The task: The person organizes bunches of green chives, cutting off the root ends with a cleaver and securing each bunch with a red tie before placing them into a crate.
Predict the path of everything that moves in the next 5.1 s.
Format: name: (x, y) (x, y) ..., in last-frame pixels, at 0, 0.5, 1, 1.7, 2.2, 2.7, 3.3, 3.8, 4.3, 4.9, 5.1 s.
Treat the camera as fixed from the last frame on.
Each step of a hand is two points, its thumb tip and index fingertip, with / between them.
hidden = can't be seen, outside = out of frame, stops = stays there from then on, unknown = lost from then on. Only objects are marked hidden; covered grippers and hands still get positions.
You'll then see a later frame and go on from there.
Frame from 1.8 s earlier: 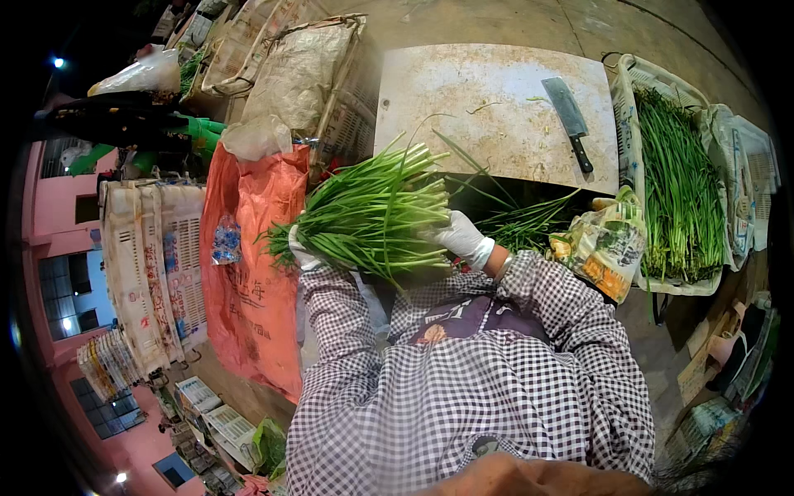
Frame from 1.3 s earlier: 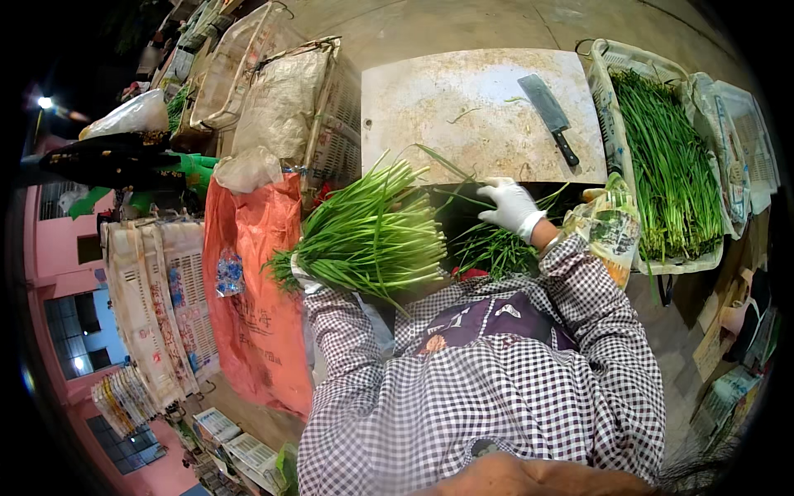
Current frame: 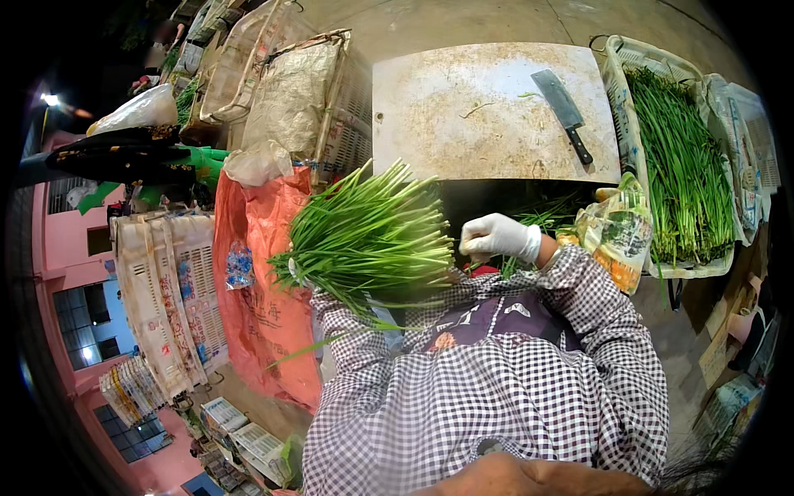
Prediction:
bunch of green chives: (366, 241) (359, 238) (366, 239) (365, 240) (365, 241) (364, 245) (357, 247) (350, 252) (348, 257) (355, 260) (358, 262)
left hand: (292, 252)/(299, 240) (288, 254)/(294, 241) (287, 255)/(293, 240) (283, 262)/(287, 245) (283, 263)/(284, 244) (283, 264)/(286, 245) (279, 268)/(282, 249) (293, 257)/(274, 269) (271, 280)/(267, 258) (272, 288)/(276, 278) (276, 292)/(280, 283)
right hand: (465, 249)/(469, 253) (419, 251)/(435, 248) (481, 227)/(484, 228) (428, 240)/(425, 232) (432, 247)/(427, 237) (442, 234)/(437, 223) (442, 236)/(437, 230) (416, 253)/(418, 247) (421, 245)/(426, 240) (426, 256)/(429, 251) (439, 252)/(447, 247)

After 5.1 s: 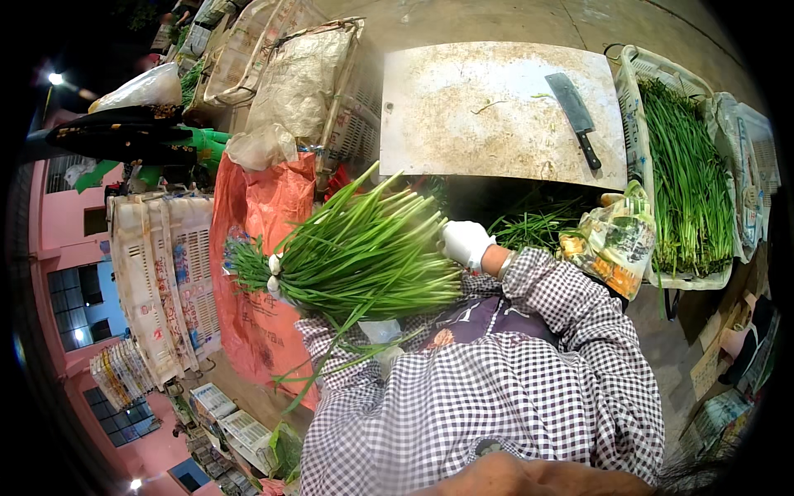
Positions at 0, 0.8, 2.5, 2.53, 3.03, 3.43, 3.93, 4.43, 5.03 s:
bunch of green chives: (359, 254) (362, 253) (365, 266) (365, 265) (367, 276) (369, 274) (368, 277) (375, 269) (369, 273)
left hand: (273, 281)/(278, 272) (280, 276)/(281, 258) (284, 283)/(291, 277) (284, 283)/(291, 277) (283, 287)/(289, 283) (285, 285)/(290, 279) (288, 280)/(293, 270) (296, 274)/(301, 267) (288, 276)/(292, 268)
right hand: (441, 248)/(449, 243) (445, 209)/(442, 205) (464, 223)/(471, 220) (459, 216)/(465, 212) (432, 254)/(435, 244) (427, 197)/(425, 191) (439, 218)/(437, 210) (507, 198)/(512, 197) (405, 212)/(410, 204)

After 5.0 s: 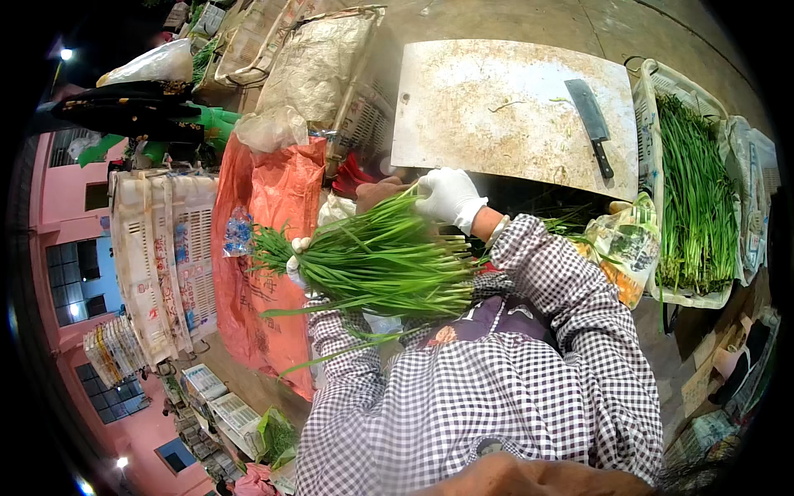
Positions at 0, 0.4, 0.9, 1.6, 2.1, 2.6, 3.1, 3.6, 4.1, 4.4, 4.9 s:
bunch of green chives: (376, 260) (375, 261) (376, 258) (375, 258) (381, 256) (381, 244) (381, 234) stops
left hand: (293, 258)/(298, 250) (291, 261)/(295, 253) (292, 260)/(296, 253) (289, 264)/(293, 258) (292, 264)/(296, 255) (297, 251)/(302, 244) (298, 244)/(301, 235) (294, 244)/(300, 235) (292, 242)/(296, 231) (297, 241)/(301, 230) (300, 240)/(306, 228)
right hand: (419, 203)/(424, 195) (419, 198)/(423, 190) (513, 175)/(517, 175) (428, 195)/(430, 196) (494, 195)/(500, 187) (465, 241)/(472, 249) (468, 232)/(464, 226) (465, 233)/(465, 232) (472, 230)/(474, 228) (480, 225)/(488, 220) (484, 249)/(487, 245)

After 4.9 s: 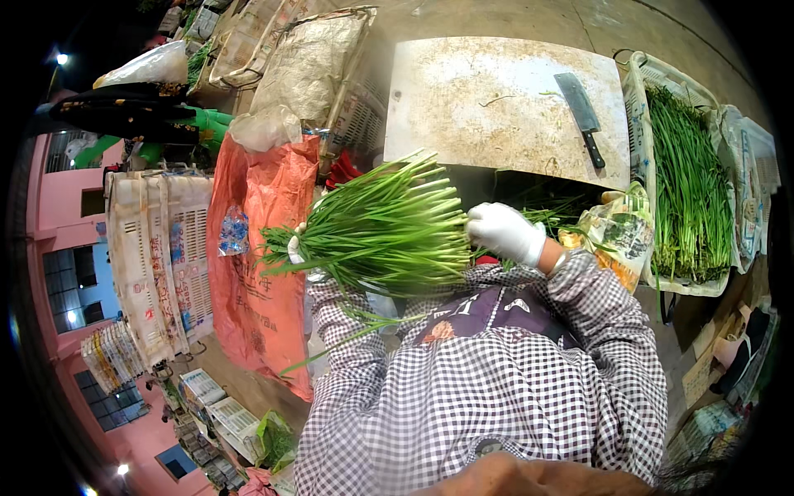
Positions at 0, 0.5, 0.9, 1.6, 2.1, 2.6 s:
right hand: (476, 240)/(479, 235) (450, 223)/(454, 216) (451, 236)/(460, 220) (449, 227)/(456, 224) (450, 236)/(453, 236) (450, 258)/(456, 266)

